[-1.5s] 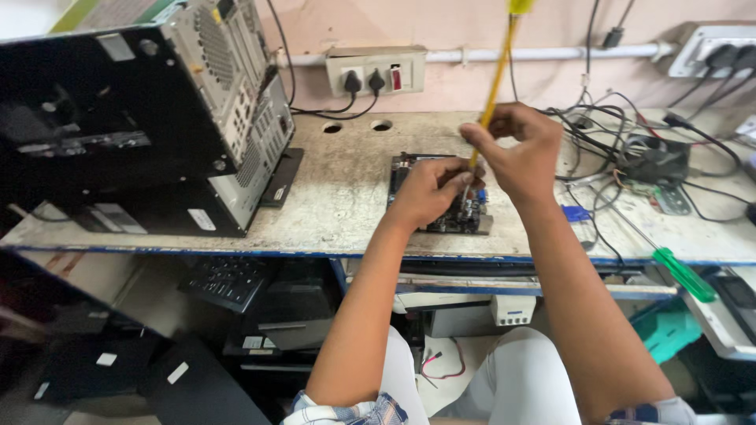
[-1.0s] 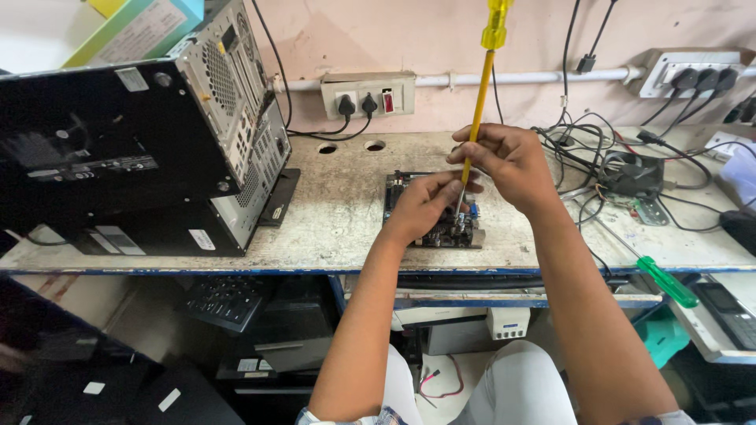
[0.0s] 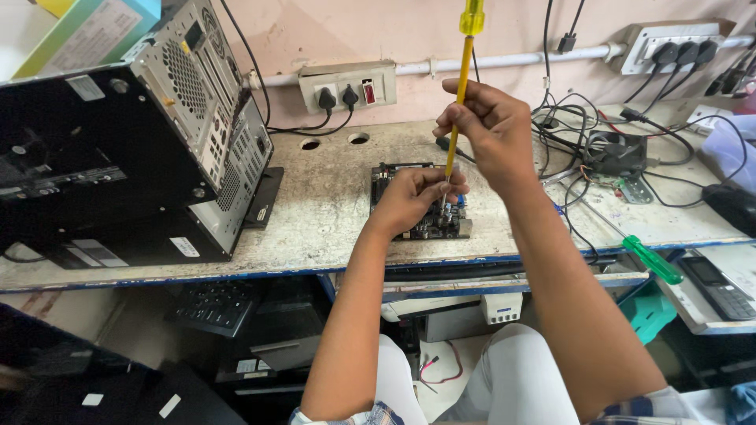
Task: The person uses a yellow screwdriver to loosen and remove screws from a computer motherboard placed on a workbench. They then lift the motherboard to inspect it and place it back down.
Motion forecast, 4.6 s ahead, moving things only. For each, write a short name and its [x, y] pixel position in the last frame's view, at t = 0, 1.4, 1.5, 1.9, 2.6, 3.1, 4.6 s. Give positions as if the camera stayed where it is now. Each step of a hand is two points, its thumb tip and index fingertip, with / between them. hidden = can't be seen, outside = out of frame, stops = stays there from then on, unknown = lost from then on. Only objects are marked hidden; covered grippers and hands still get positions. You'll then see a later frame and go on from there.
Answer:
long yellow screwdriver: [462, 87] [462, 88] [464, 87] [445, 93] [434, 93] [464, 90] [446, 92]
left hand: [448, 185]/[460, 180] [457, 193]/[459, 198] [452, 195]/[458, 188] [449, 194]/[455, 196] [452, 197]/[443, 197] [453, 195]/[453, 189] [451, 199]/[451, 193]
right hand: [450, 107]/[447, 85] [474, 83]/[455, 94] [488, 84]/[460, 91] [462, 82]/[435, 101] [439, 95]/[425, 96] [461, 89]/[450, 99] [461, 95]/[444, 100]

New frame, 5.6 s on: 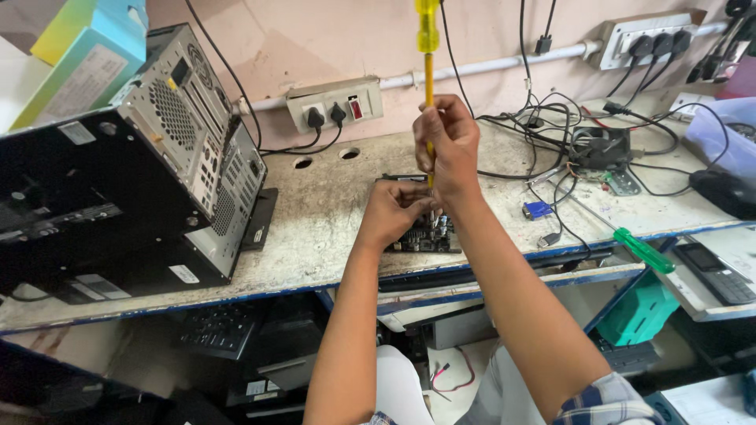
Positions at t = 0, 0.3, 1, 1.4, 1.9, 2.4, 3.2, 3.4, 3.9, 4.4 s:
long yellow screwdriver: [430, 97] [420, 99] [419, 98] [421, 98] [439, 91] [557, 109] [552, 153] [560, 137] [538, 110] [459, 100]
black motherboard with cooling fan: [417, 216] [417, 216] [417, 216] [417, 216] [414, 212] [414, 211] [417, 219] [415, 218] [427, 231] [420, 236]
left hand: [434, 200]/[438, 193] [437, 206]/[433, 202] [434, 203]/[440, 199] [435, 202]/[433, 199] [434, 202]/[431, 195] [442, 189]/[429, 178] [384, 209]/[408, 202] [392, 202]/[407, 190] [401, 219]/[416, 205] [399, 209]/[412, 196]
right hand: [432, 107]/[425, 112] [432, 106]/[410, 122] [431, 106]/[411, 116] [428, 106]/[414, 113] [442, 103]/[421, 106] [510, 134]/[505, 137] [506, 140]/[496, 145] [504, 139]/[496, 147] [510, 144]/[496, 158] [442, 135]/[432, 152]

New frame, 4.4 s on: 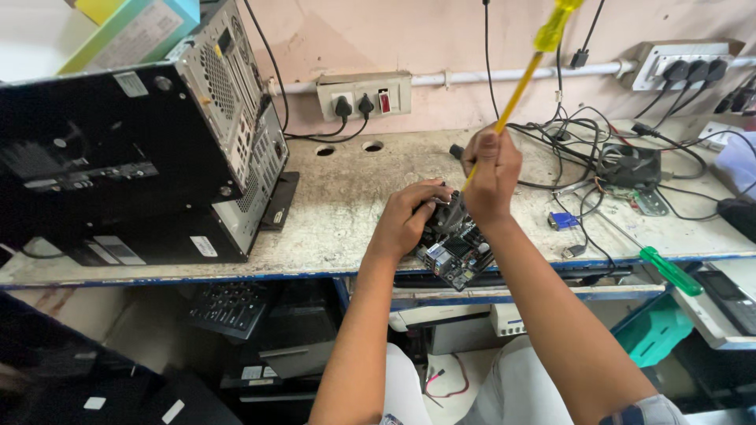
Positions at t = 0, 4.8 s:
left hand: [432, 206]/[446, 195] [450, 216]/[454, 212]

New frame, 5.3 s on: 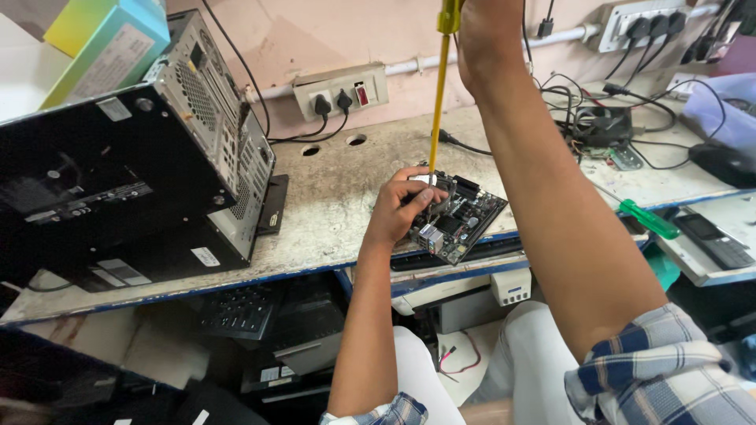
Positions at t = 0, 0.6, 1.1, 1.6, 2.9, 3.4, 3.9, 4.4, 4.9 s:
long yellow screwdriver: hidden [425, 74] [430, 73] [452, 71] [446, 73] [441, 74] [529, 54] [564, 77] [566, 77]
black motherboard with cooling fan: [446, 215] [447, 213] [446, 212] [454, 215] [449, 212] [450, 213] [451, 211] [459, 205] [456, 202]
left hand: [432, 195]/[440, 194] [434, 197]/[439, 191] [434, 187]/[444, 183] [436, 185]/[446, 185] [440, 191]/[440, 188] [448, 197]/[442, 188] [450, 188]/[419, 155] [447, 190]/[429, 167] [499, 248]/[479, 216]

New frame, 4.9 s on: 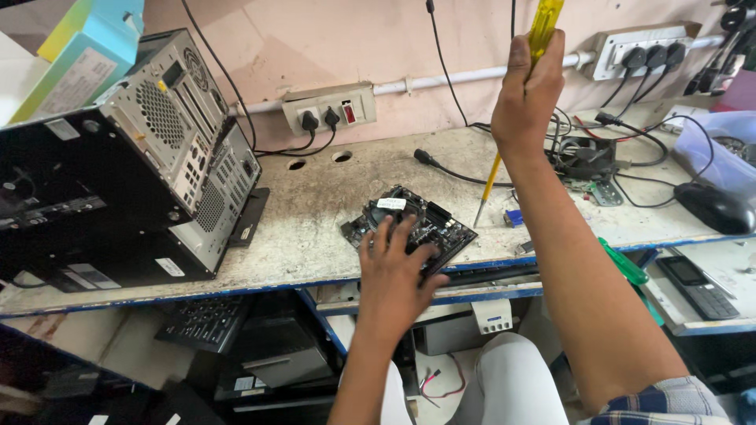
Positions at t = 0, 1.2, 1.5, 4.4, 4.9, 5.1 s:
long yellow screwdriver: [517, 116] [486, 113] [523, 110] [397, 115] [394, 106] [415, 103]
black motherboard with cooling fan: [409, 233] [399, 233] [396, 234] [394, 234] [397, 232] [392, 238]
left hand: [447, 281]/[431, 247] [371, 219]/[375, 207] [388, 215]/[397, 198] [388, 209]/[396, 199] [401, 180]/[417, 181] [409, 180]/[420, 182]
right hand: [520, 36]/[524, 50] [473, 43]/[471, 52] [525, 39]/[527, 44] outside/[423, 24] outside/[406, 21] outside/[419, 13]

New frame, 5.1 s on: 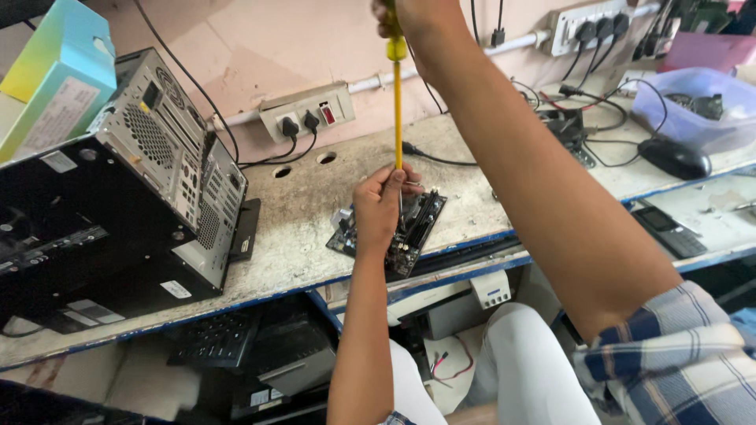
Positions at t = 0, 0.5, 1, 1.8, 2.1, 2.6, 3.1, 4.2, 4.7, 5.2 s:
long yellow screwdriver: [398, 92] [397, 99] [394, 100] [366, 103] [370, 93] [365, 100] [367, 98] [385, 94] [375, 110] [373, 110]
black motherboard with cooling fan: [389, 229] [383, 233] [379, 226] [369, 221] stops
left hand: [400, 169]/[411, 170] [401, 173]/[413, 174] [397, 174]/[406, 183] [376, 175]/[395, 175] [375, 174]/[393, 172] [376, 174]/[392, 181] [374, 173]/[392, 177] [378, 173]/[394, 193] stops

